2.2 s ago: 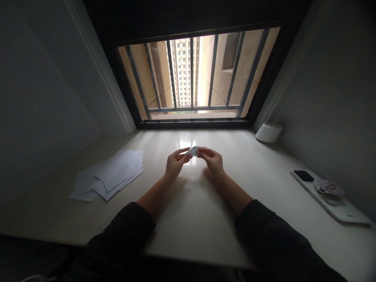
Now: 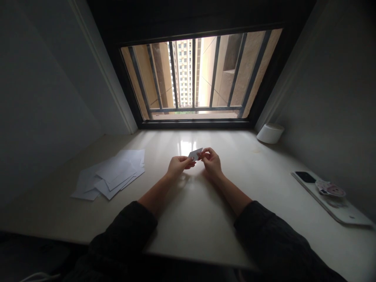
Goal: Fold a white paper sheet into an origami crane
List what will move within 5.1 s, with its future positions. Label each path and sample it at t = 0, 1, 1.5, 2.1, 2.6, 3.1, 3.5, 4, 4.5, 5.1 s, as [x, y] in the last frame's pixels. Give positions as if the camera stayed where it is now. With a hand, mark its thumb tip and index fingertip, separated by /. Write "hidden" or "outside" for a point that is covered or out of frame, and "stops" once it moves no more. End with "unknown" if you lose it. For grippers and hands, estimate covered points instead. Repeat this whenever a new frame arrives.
left hand: [195, 158]/[195, 160] [190, 153]/[190, 156] [193, 156]/[188, 145] [195, 158]/[195, 154] [191, 154]/[191, 154] [191, 154]/[191, 155] stops
right hand: [199, 153]/[202, 154] [194, 158]/[195, 153] [196, 156]/[194, 152] [196, 155]/[195, 154] [195, 156]/[194, 154] [195, 156]/[194, 155] [195, 157]/[193, 154] [196, 157]/[197, 154] stops

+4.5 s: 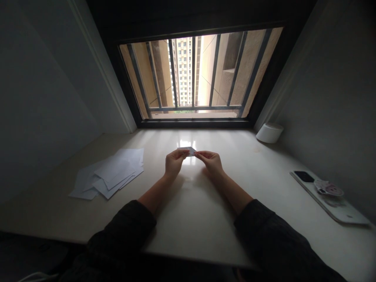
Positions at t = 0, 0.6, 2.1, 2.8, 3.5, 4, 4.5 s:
left hand: [189, 153]/[190, 151] [189, 153]/[187, 153] [190, 152]/[182, 153] [191, 154]/[182, 152] [187, 152]/[179, 146] [190, 155]/[184, 147] [188, 153]/[186, 150]

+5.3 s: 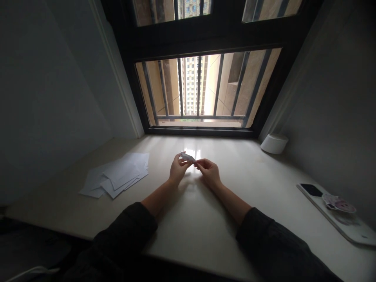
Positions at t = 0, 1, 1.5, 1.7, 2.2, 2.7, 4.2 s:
left hand: [193, 161]/[186, 153] [194, 161]/[193, 157] [194, 161]/[193, 159] [193, 161]/[193, 159] [193, 159]/[193, 157] [193, 160]/[192, 155] [192, 158]/[191, 155]

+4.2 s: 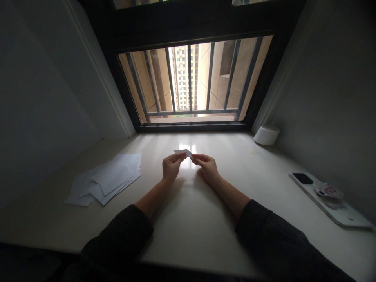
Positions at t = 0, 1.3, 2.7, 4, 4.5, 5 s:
left hand: [186, 156]/[186, 153] [188, 157]/[181, 156] [182, 153]/[173, 160] [188, 159]/[184, 156] [186, 158]/[186, 157] [186, 157]/[185, 151]

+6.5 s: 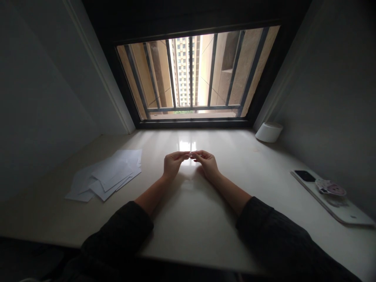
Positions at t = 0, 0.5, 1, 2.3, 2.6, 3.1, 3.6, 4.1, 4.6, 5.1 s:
right hand: [193, 154]/[192, 155] [194, 153]/[194, 153] [194, 153]/[195, 153] [194, 154]/[195, 152] [194, 155]/[195, 152] [194, 154]/[194, 152] [195, 154]/[196, 151] [194, 155]/[196, 154] [194, 153]/[198, 154] [195, 154]/[201, 155]

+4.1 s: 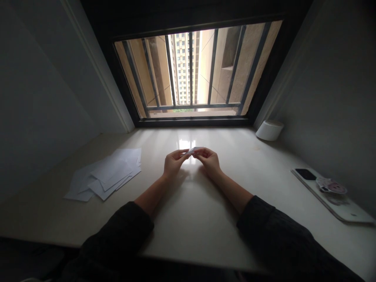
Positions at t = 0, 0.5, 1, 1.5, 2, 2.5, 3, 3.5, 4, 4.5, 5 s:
left hand: [190, 155]/[189, 150] [191, 154]/[189, 148] [191, 155]/[189, 150] [193, 156]/[191, 150] [194, 157]/[195, 161] [195, 160]/[195, 164] [191, 155]/[192, 154] [189, 153]/[191, 155] [191, 156]/[190, 151] stops
right hand: [194, 154]/[196, 153] [194, 152]/[199, 153] [195, 152]/[201, 154] [198, 150]/[203, 150] [198, 151]/[201, 144] [193, 154]/[197, 146] [195, 151]/[195, 143] [193, 155]/[194, 150] [193, 154]/[193, 151] stops

